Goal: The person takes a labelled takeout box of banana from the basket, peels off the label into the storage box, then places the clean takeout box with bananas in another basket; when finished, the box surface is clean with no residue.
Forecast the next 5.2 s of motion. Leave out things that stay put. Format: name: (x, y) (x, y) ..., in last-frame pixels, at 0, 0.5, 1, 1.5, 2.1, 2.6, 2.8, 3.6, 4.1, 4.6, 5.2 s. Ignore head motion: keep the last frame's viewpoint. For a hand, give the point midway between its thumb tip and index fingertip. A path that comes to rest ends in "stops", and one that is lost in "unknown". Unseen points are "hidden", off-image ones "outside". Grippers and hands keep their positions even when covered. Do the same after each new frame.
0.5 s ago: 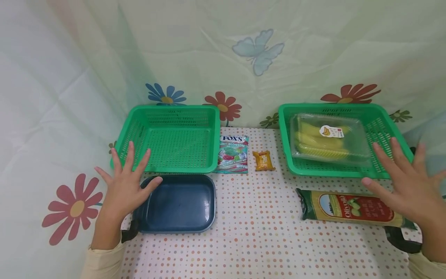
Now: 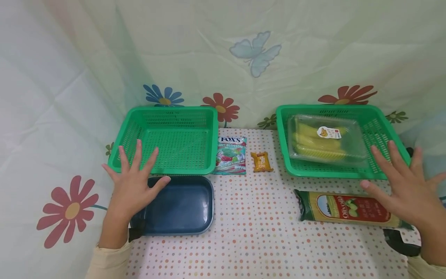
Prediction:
clear takeout box of bananas: (326, 140) (326, 140) (326, 140) (326, 140) (326, 140) (326, 139) (325, 139) (336, 136) (343, 141) (337, 168) (305, 206)
white banana label sticker: (329, 133) (329, 133) (329, 133) (329, 133) (329, 133) (329, 133) (328, 131) (338, 126) (348, 130) (338, 158) (308, 197)
left hand: (172, 163) (209, 156) (253, 147) (283, 143) (296, 143) (298, 147) (298, 148) (297, 145) (296, 141) stops
right hand: (377, 162) (376, 157) (379, 139) (380, 135) (373, 133) (371, 135) (371, 134) (387, 132) (401, 140) (395, 166) (364, 199)

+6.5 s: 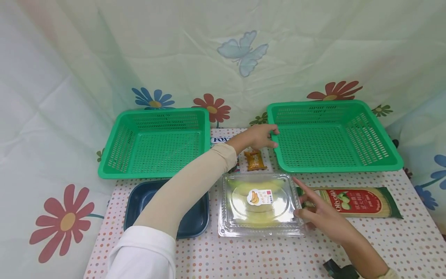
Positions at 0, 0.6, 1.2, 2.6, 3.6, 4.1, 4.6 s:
clear takeout box of bananas: (260, 204) (251, 200) stops
white banana label sticker: (260, 197) (252, 193) stops
left hand: (288, 141) (288, 141) (289, 141) (236, 159) (238, 177) (240, 182) (240, 183)
right hand: (305, 194) (294, 188) (295, 189) (268, 183) (253, 187) stops

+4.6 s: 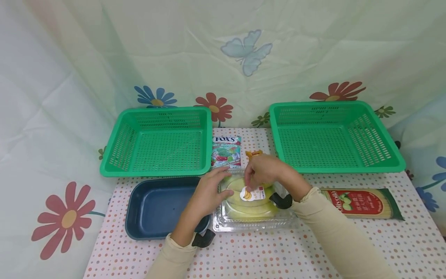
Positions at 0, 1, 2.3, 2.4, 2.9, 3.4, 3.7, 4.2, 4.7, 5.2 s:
white banana label sticker: (252, 194) (253, 193) (251, 189) (251, 189) (251, 187) (236, 184) (222, 183) (201, 188) (192, 192) (184, 195)
left hand: (242, 183) (243, 183) (243, 183) (243, 183) (241, 183) (223, 184) (190, 181) (140, 189) (137, 192) (143, 192)
right hand: (258, 189) (258, 189) (257, 185) (257, 185) (257, 183) (243, 179) (231, 180) (212, 186) (202, 189) (195, 192)

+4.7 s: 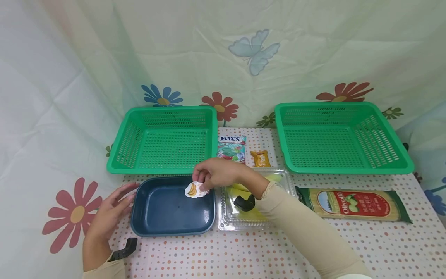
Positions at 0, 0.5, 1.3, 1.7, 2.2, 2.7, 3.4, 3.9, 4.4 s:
white banana label sticker: (197, 190) (189, 193) (163, 202) (159, 207) (156, 209) (162, 210) stops
right hand: (208, 187) (201, 190) (175, 196) (169, 203) (167, 206) (171, 207) (173, 206) (176, 210) (178, 208)

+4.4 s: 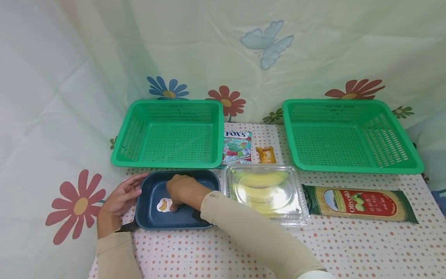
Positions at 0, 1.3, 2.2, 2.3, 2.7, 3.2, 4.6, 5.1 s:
clear takeout box of bananas: (265, 194) (265, 194) (265, 194) (265, 194) (266, 195) (268, 198) (236, 154) (196, 130)
left hand: (155, 183) (174, 173) (238, 176) (240, 177) (242, 179) (241, 183) (196, 152) (160, 129)
right hand: (183, 204) (288, 174) (310, 179) (309, 178) (307, 181) (307, 182) (289, 145) (243, 121)

